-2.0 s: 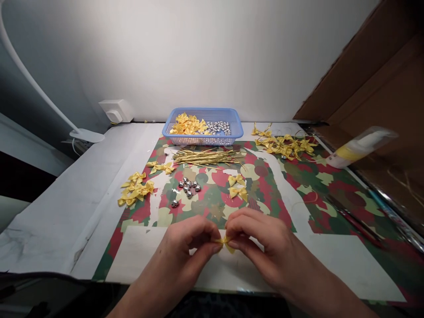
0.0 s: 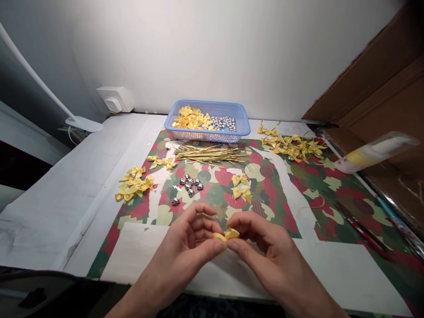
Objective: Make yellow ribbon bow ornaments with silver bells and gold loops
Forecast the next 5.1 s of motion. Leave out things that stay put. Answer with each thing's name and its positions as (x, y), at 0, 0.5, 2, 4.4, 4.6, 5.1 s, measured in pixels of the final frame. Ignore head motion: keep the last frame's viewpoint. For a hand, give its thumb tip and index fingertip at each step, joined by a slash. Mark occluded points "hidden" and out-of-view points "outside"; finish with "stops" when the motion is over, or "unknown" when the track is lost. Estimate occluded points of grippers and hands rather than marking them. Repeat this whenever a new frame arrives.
yellow ribbon bow: (226, 236) (219, 238) (229, 237) (258, 187) stops
yellow ribbon bow: (133, 187) (133, 187) (133, 187) (135, 193) (136, 192) (200, 236)
left hand: (228, 235)/(219, 218) (220, 238)/(222, 207) (234, 239)/(229, 210) (143, 191)/(147, 192) (146, 191)/(147, 191) (197, 228)/(199, 224)
right hand: (230, 236)/(225, 234) (231, 233)/(229, 248) (232, 224)/(235, 252) unknown

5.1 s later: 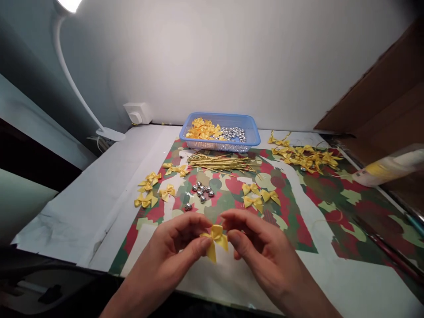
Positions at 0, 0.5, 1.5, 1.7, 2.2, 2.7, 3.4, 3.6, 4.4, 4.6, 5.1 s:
yellow ribbon bow: (216, 237) (230, 243) (232, 256) (233, 254) (232, 251) (235, 254) (236, 258) (236, 263) (231, 254) (237, 252) (236, 245)
left hand: (211, 232)/(212, 229) (233, 247)/(230, 244) (226, 254)/(226, 265) (227, 251)/(225, 262) (228, 244)/(223, 257) (239, 254)/(230, 231) (232, 244)/(230, 238) (233, 242)/(234, 243) (239, 257)/(232, 223) (240, 254)/(228, 221) (234, 244)/(226, 218)
right hand: (228, 228)/(219, 219) (237, 235)/(229, 237) (247, 250)/(243, 265) (247, 248)/(243, 261) (247, 244)/(243, 258) (244, 238)/(239, 245) (239, 252)/(233, 239) (239, 257)/(233, 243) (232, 240)/(241, 263) (239, 233)/(237, 242) (242, 234)/(243, 256)

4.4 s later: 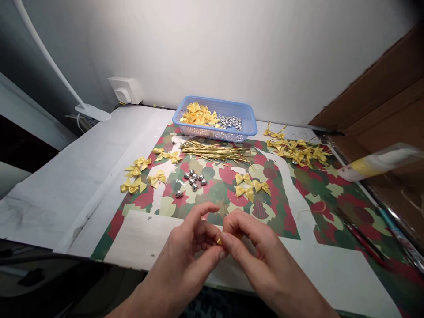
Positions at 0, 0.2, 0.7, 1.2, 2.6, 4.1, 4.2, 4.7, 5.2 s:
yellow ribbon bow: (220, 241) (226, 239) (225, 232) (230, 229) (263, 199) stops
yellow ribbon bow: (157, 178) (157, 178) (157, 178) (157, 178) (156, 179) (242, 236) (241, 240) (233, 241) (235, 247)
left hand: (227, 244)/(222, 210) (229, 241)/(219, 209) (224, 232)/(217, 206) (233, 223)/(230, 234) (150, 177)/(152, 176) (239, 231)/(248, 231) (239, 232)/(249, 229) (235, 229)/(234, 223) (232, 233)/(241, 240)
right hand: (222, 227)/(230, 249) (229, 221)/(226, 229) (233, 222)/(231, 243) (244, 220)/(236, 239) unknown

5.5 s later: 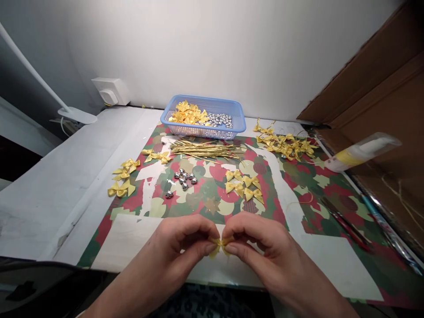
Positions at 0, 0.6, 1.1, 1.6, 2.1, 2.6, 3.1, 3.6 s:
yellow ribbon bow: (221, 243) (218, 240) (217, 240) (218, 244) (217, 238) (220, 232) (220, 230) (237, 216)
left hand: (216, 241)/(220, 248) (210, 238)/(212, 250) (206, 238)/(209, 251) (211, 236)/(211, 253) (216, 239)/(213, 218) (221, 234)/(218, 229) (222, 230)/(217, 240) (216, 225)/(220, 209)
right hand: (228, 240)/(224, 245) (237, 234)/(231, 250) (236, 235)/(229, 251) (233, 236)/(228, 250) (225, 237)/(221, 224) (225, 221)/(225, 237) (220, 227)/(219, 228) (247, 205)/(245, 217)

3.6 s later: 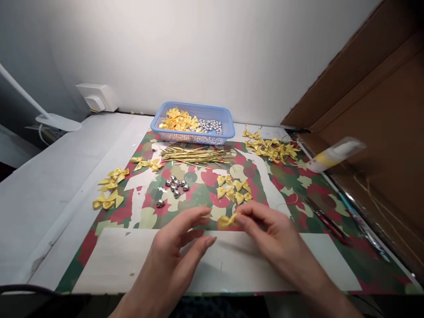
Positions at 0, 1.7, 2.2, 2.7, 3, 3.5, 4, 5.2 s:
yellow ribbon bow: (229, 221) (238, 177) stops
yellow ribbon bow: (108, 201) (103, 202) (108, 204) (145, 214) (201, 239) (218, 252) (216, 246) (212, 247)
left hand: (208, 232)/(212, 216) (97, 203)/(102, 206) (112, 206)/(117, 202) (139, 212)/(141, 209) (197, 231)/(198, 228) (214, 243)/(214, 231) (213, 245)/(216, 227) (209, 236)/(205, 252)

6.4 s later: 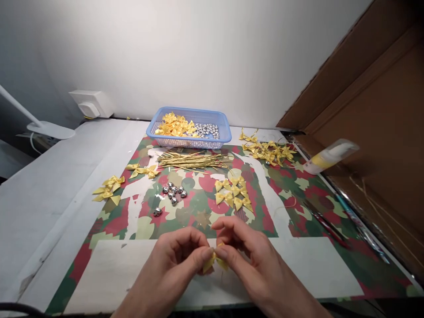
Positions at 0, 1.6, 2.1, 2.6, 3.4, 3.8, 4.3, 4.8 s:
yellow ribbon bow: (215, 259) (252, 185) stops
yellow ribbon bow: (113, 183) (118, 179) (131, 193) (149, 198) (209, 262) (207, 262) (206, 261) (208, 266)
yellow ribbon bow: (106, 193) (115, 196) (123, 211) (122, 216) stops
left hand: (217, 244)/(209, 260) (115, 192)/(124, 186) (119, 190)/(131, 184) (140, 199)/(146, 180) (206, 255)/(209, 259) (203, 258)/(204, 266) (200, 259)/(199, 274) (202, 257)/(198, 273)
right hand: (218, 242)/(210, 233) (223, 271)/(211, 272) unknown

